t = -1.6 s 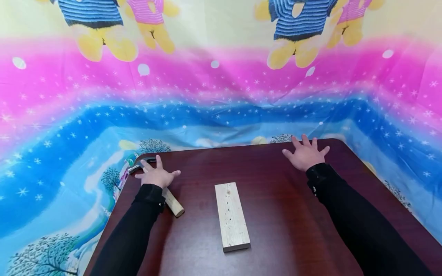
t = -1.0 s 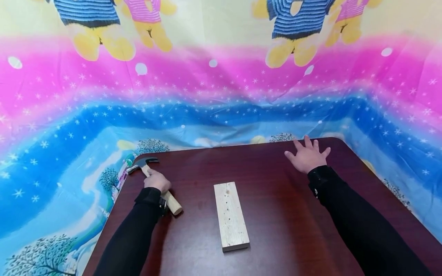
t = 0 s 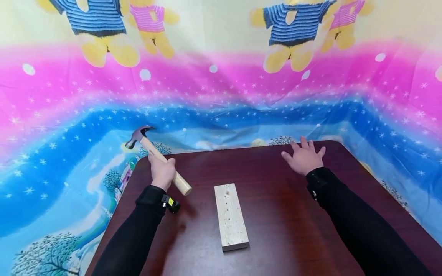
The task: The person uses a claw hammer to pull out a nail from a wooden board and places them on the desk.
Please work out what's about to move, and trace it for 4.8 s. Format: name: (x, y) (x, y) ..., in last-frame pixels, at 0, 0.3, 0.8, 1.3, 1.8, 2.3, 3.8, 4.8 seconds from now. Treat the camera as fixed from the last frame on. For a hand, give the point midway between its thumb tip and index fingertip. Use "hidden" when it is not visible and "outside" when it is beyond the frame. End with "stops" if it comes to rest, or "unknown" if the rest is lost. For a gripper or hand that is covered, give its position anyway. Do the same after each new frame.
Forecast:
claw hammer with wooden handle: (159, 158) (162, 146) (192, 138) (209, 155) (219, 161) (229, 167) (230, 167) (221, 174)
pale wooden board: (231, 216) (231, 216) (231, 216) (231, 216) (231, 216) (231, 216) (240, 211) (241, 213)
left hand: (160, 157) (165, 147) (187, 149) (197, 157) (211, 162) (218, 164) (227, 210) (232, 211)

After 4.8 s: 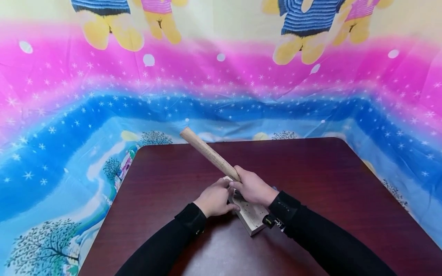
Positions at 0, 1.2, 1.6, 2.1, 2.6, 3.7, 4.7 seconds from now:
claw hammer with wooden handle: (227, 168) (234, 168) (234, 166) (233, 166) (247, 166) (306, 157) (311, 161)
thin metal nail: hidden hidden hidden hidden (228, 189) (235, 192) (246, 187)
left hand: (235, 205) (237, 208) (239, 208) (244, 199) (235, 211) (242, 179) (247, 179)
right hand: (231, 182) (210, 151) (201, 127) (200, 130) (235, 120) (367, 107) (348, 117)

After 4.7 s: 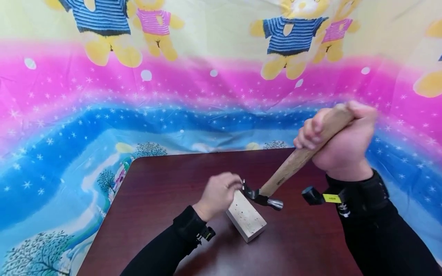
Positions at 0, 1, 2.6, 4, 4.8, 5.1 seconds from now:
claw hammer with wooden handle: (297, 159) (288, 168) (289, 171) (258, 176) (209, 188) (198, 200)
thin metal nail: (242, 185) hidden (142, 236) stops
left hand: (242, 182) (150, 204) unknown
right hand: (325, 121) (306, 130) (303, 133) (269, 129) (281, 119) (286, 122)

